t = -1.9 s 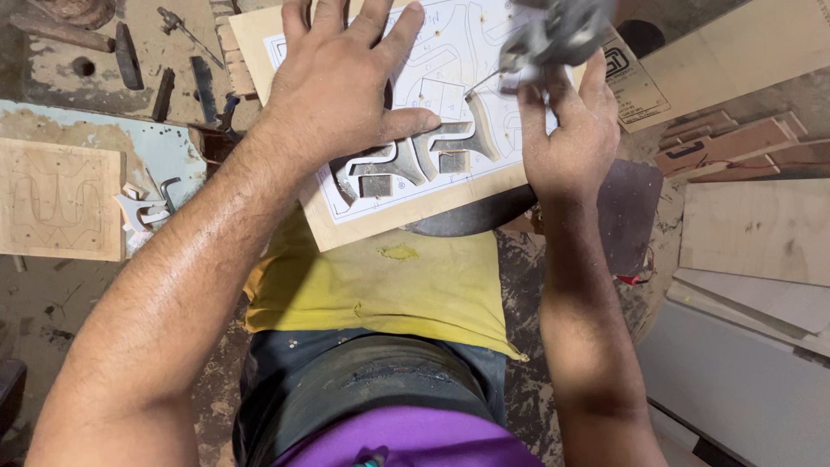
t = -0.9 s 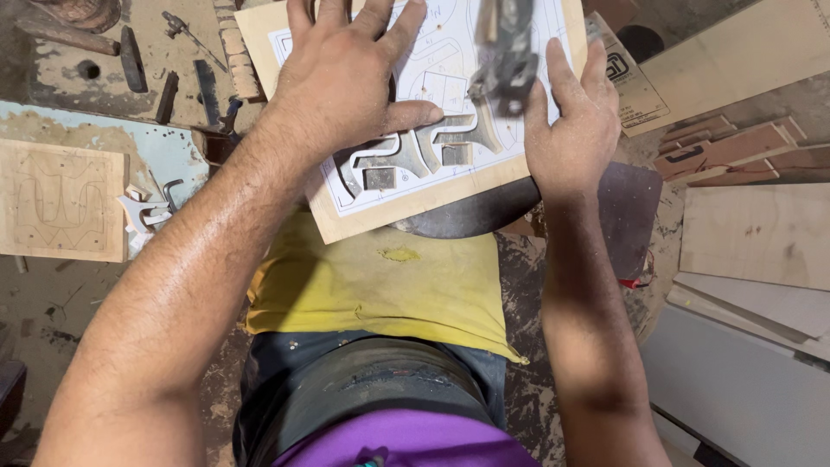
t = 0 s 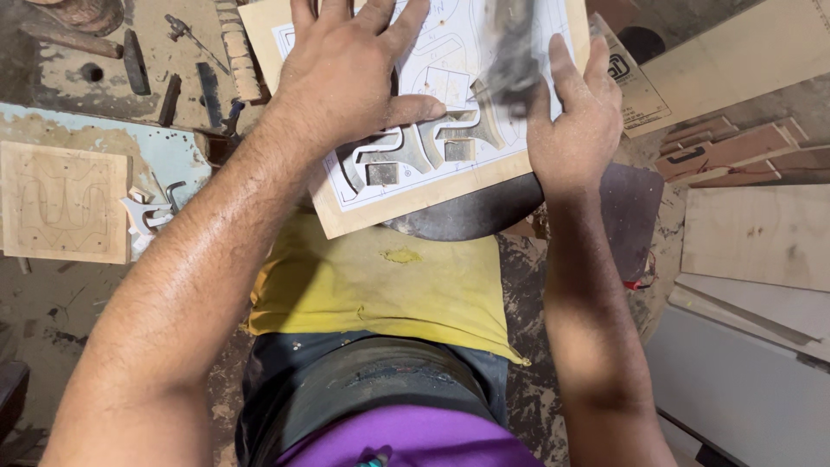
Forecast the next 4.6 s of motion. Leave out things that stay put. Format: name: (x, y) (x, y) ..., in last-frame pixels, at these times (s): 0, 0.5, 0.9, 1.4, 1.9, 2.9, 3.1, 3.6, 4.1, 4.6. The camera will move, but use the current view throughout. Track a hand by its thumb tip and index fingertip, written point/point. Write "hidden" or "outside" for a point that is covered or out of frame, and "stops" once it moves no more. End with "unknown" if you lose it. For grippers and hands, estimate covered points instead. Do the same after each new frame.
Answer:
plywood board with paper template and cutouts: (424, 71) (427, 66) (429, 77) (430, 80) (444, 88) (432, 85) stops
left hand: (440, 115)/outside (438, 112)/outside (435, 115)/(411, 0) (416, 88)/(393, 7) (391, 120)/(364, 58) (436, 98)/(427, 46) (435, 98)/(422, 48) (434, 95)/(422, 45) stops
right hand: (542, 88)/(553, 39) (530, 75)/(550, 39) (450, 201)/(523, 150) (461, 187)/(532, 129) (504, 149)/(534, 79) (523, 78)/(521, 40) (526, 88)/(523, 44) (525, 86)/(515, 56) (521, 72)/(514, 46) (523, 81)/(523, 36)

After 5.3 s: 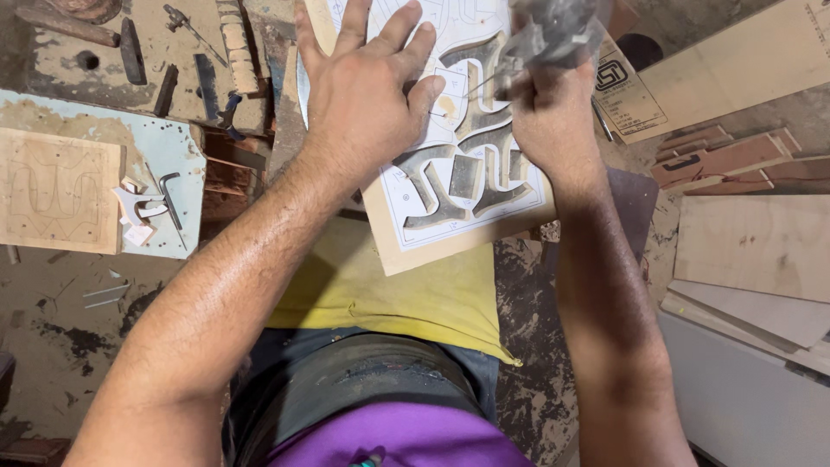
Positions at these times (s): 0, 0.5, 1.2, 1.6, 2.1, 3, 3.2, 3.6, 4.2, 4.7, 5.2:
plywood board with paper template and cutouts: (423, 78) (423, 75) (422, 71) (421, 67) (421, 66) (414, 69) (413, 70) (410, 83) (411, 102) (411, 96) (413, 93)
left hand: (432, 85)/(425, 33) (434, 80)/(424, 29) (434, 75)/(422, 23) (434, 72)/(422, 17) (434, 68)/(425, 15) (422, 72)/(420, 21) (425, 67)/(420, 17) (411, 86)/(407, 25) (390, 180)/(358, 111) (446, 230)/(417, 116) (431, 245)/(419, 107)
right hand: (528, 85)/(521, 35) (528, 81)/(523, 30) (528, 78)/(522, 48) (534, 74)/(520, 39) (537, 67)/(521, 25) (451, 235)/(505, 186) (457, 232)/(504, 186) (477, 227)/(519, 174) (540, 145)/(556, 98) (537, 84)/(546, 27) (537, 87)/(547, 28)

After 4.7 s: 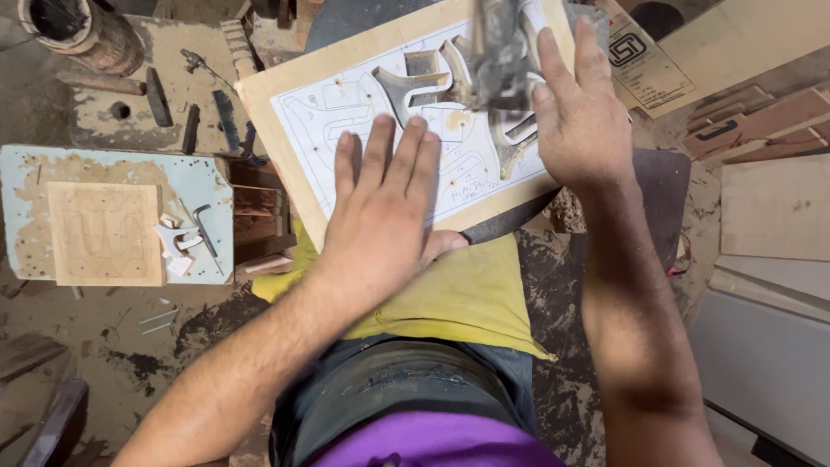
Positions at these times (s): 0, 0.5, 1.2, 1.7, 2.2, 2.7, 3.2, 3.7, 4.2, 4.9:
plywood board with paper template and cutouts: (418, 114) (418, 109) (421, 112) (413, 113) (411, 110) (410, 112) (415, 118) (414, 122) (404, 134) (389, 121)
left hand: (461, 245)/(424, 134) (447, 261)/(426, 125) (449, 266)/(426, 126) (450, 260)/(422, 124) (452, 255)/(424, 123) (452, 253)/(424, 120) (449, 250)/(424, 119) (447, 248)/(418, 121) (341, 182)/(204, 99) (288, 204)/(298, 174)
right hand: (545, 89)/(551, 31) (546, 92)/(552, 32) (542, 82)/(548, 27) (548, 89)/(546, 23) (543, 80)/(542, 38) (581, 68)/(587, 22) (533, 159)/(553, 116) (625, 78)/(628, 65) (476, 215)/(498, 147) (481, 218)/(508, 150)

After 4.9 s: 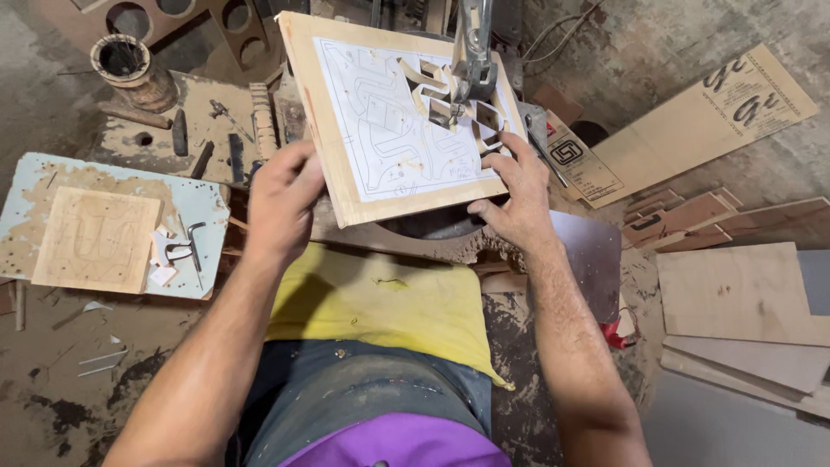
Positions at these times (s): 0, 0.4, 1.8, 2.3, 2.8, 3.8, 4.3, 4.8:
plywood board with paper template and cutouts: (409, 119) (409, 121) (410, 105) (390, 125) (390, 125) (390, 125) (401, 132) (391, 147)
small square cutout with white paper face: hidden hidden (191, 267) (182, 261) (166, 251) stops
left hand: (329, 168)/(336, 154) (402, 137)/(400, 134) (209, 273)/(175, 273) (175, 179)/(156, 158) (449, 141)/(440, 103) (447, 114)/(430, 119) (297, 143)/(269, 119) (315, 226)/(318, 217)
right hand: (466, 206)/(485, 162) (462, 205)/(481, 164) (456, 191)/(486, 149) (523, 80)/(522, 69) (495, 65)/(506, 31) (451, 66)/(498, 40) (686, 64)/(578, 15) (426, 207)/(467, 155)

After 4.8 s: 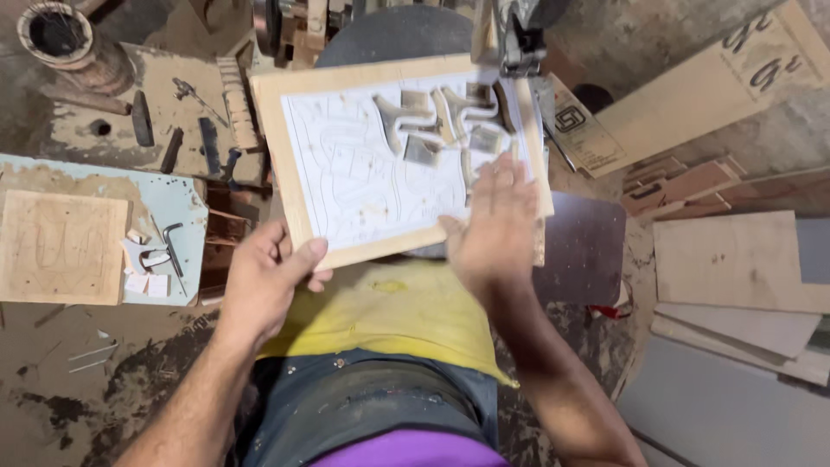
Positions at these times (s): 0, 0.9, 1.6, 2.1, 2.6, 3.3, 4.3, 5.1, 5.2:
plywood board with paper template and cutouts: (405, 156) (417, 164) (458, 95) (423, 71) (414, 56) (415, 81) (394, 91) stops
left hand: (321, 243)/(323, 230) (316, 223)/(342, 232) (306, 162)/(351, 167) (289, 140)/(331, 148) (283, 124)/(323, 125) (298, 136)/(331, 147) (463, 127)/(460, 81) (473, 110)/(467, 70) (473, 110)/(468, 72)
right hand: (442, 215)/(489, 158) (491, 243)/(500, 211) (534, 180)/(486, 103) (493, 139)/(481, 107) (482, 133)/(475, 103) (489, 153)/(471, 128) outside (498, 139)/(503, 109) (503, 141)/(502, 109)

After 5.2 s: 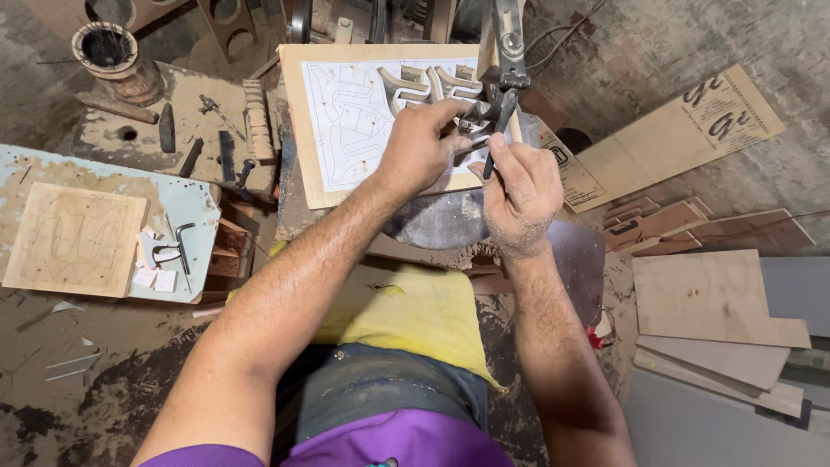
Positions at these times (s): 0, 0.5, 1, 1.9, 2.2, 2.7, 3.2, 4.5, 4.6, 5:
plywood board with paper template and cutouts: (405, 121) (404, 124) (415, 133) (472, 179) (461, 190) (453, 198) (454, 185) stops
dark metal blade clamp key: (498, 135) (548, 102) hidden hidden hidden hidden hidden hidden hidden hidden
left hand: (469, 142)/(466, 110) (438, 157)/(435, 120) (346, 109)/(309, 71) (421, 170)/(419, 130) (415, 169)/(420, 130) (415, 169)/(425, 134) (412, 162)/(413, 129) (415, 156)/(418, 125) stops
right hand: (495, 166)/(495, 137) (520, 101)/(530, 94) unknown

